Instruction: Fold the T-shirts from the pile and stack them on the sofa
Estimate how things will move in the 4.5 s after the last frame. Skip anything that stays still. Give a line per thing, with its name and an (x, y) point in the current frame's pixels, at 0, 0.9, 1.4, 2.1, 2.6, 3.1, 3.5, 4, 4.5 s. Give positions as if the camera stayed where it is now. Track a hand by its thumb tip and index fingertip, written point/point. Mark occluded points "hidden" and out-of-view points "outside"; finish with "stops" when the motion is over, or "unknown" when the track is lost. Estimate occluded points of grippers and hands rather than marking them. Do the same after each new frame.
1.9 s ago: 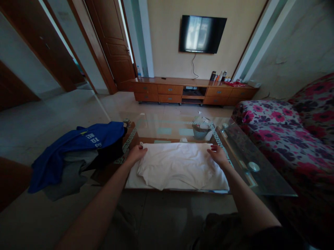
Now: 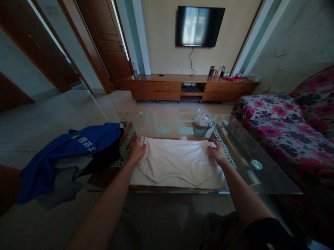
left hand: (145, 145)/(141, 138) (147, 146)/(146, 145) (146, 142)/(147, 140) (142, 149)/(145, 143) (142, 152)/(141, 151) (144, 160)/(142, 157) (139, 164)/(136, 158) (159, 185)/(160, 184) (154, 185)/(156, 184)
right hand: (209, 147)/(211, 140) (208, 148)/(209, 146) (209, 147)/(205, 147) (210, 150)/(209, 141) (210, 151)/(213, 148) (212, 163)/(216, 160) (216, 166)/(220, 164) (199, 187)/(198, 183) (202, 187)/(200, 185)

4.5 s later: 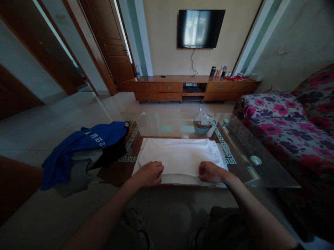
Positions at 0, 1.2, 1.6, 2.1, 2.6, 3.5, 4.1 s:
left hand: (158, 176)/(160, 175) (172, 146)/(172, 139) (172, 148)/(170, 139) (153, 145)/(150, 137) (172, 158)/(173, 148) (149, 173)/(155, 172) (151, 172)/(153, 174)
right hand: (203, 178)/(201, 177) (176, 143)/(180, 136) (178, 145)/(181, 139) (203, 146)/(207, 139) (181, 159)/(181, 149) (204, 153)/(207, 145) (204, 153)/(207, 145)

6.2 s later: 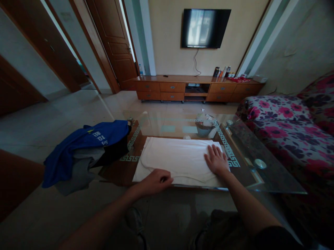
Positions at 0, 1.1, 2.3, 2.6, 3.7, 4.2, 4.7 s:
white T-shirt: (181, 162) (183, 161) (191, 164) (197, 162) (191, 160) (194, 159) (194, 159)
left hand: (172, 180)/(167, 186) (162, 154)/(158, 144) (169, 155)/(171, 151) (215, 195)/(213, 190) (180, 160)/(183, 156) (197, 170)/(201, 170) (198, 176)/(203, 178)
right hand: (207, 155)/(210, 147) (206, 156)/(209, 147) (188, 153)/(187, 150) (190, 155)/(191, 151) (202, 151)/(201, 153) (212, 149)/(214, 145) (215, 153)/(212, 148)

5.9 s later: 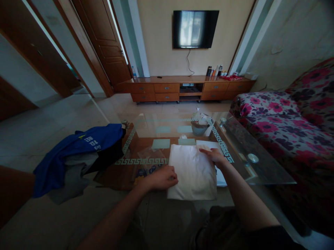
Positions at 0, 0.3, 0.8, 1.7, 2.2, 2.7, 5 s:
white T-shirt: (192, 171) (190, 168) (193, 169) (186, 146) (187, 159) (189, 159) (260, 161)
left hand: (178, 181)/(177, 184) (171, 166)/(170, 165) (175, 160)/(175, 154) (164, 159)/(170, 159) (171, 177)/(175, 174) (178, 178)/(178, 164) (122, 139)/(112, 136)
right hand: (200, 151)/(206, 151) (198, 152)/(200, 150) (210, 154)/(208, 141) (210, 159)/(205, 155) (200, 163)/(198, 162) (187, 162)/(194, 151) (234, 147)/(239, 142)

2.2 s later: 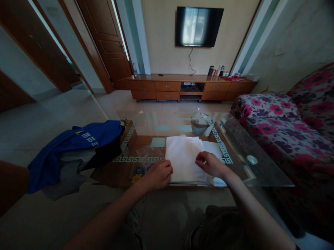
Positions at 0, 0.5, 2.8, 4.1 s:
white T-shirt: (186, 159) (188, 158) (260, 163) (257, 160)
blue marathon T-shirt: (74, 142) (74, 142) (74, 142) (176, 150)
left hand: (169, 176)/(173, 174) (176, 177)/(177, 163) (119, 137)/(110, 132) (152, 142)/(153, 132)
right hand: (198, 163)/(196, 162) (185, 161)/(193, 150) (234, 148)/(238, 143) (181, 162)/(179, 153)

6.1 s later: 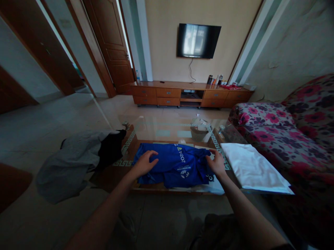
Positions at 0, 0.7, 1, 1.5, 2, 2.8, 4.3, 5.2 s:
blue marathon T-shirt: (175, 165) (176, 161) (176, 160) (176, 182) (177, 173) (176, 175) (175, 183) (173, 199)
left hand: (157, 160)/(158, 156) (160, 173)/(167, 164) (163, 172)/(167, 171) (153, 148)/(156, 151) (149, 156)/(149, 152) (134, 150)/(136, 150) (122, 156)/(124, 158) (112, 167)/(121, 163)

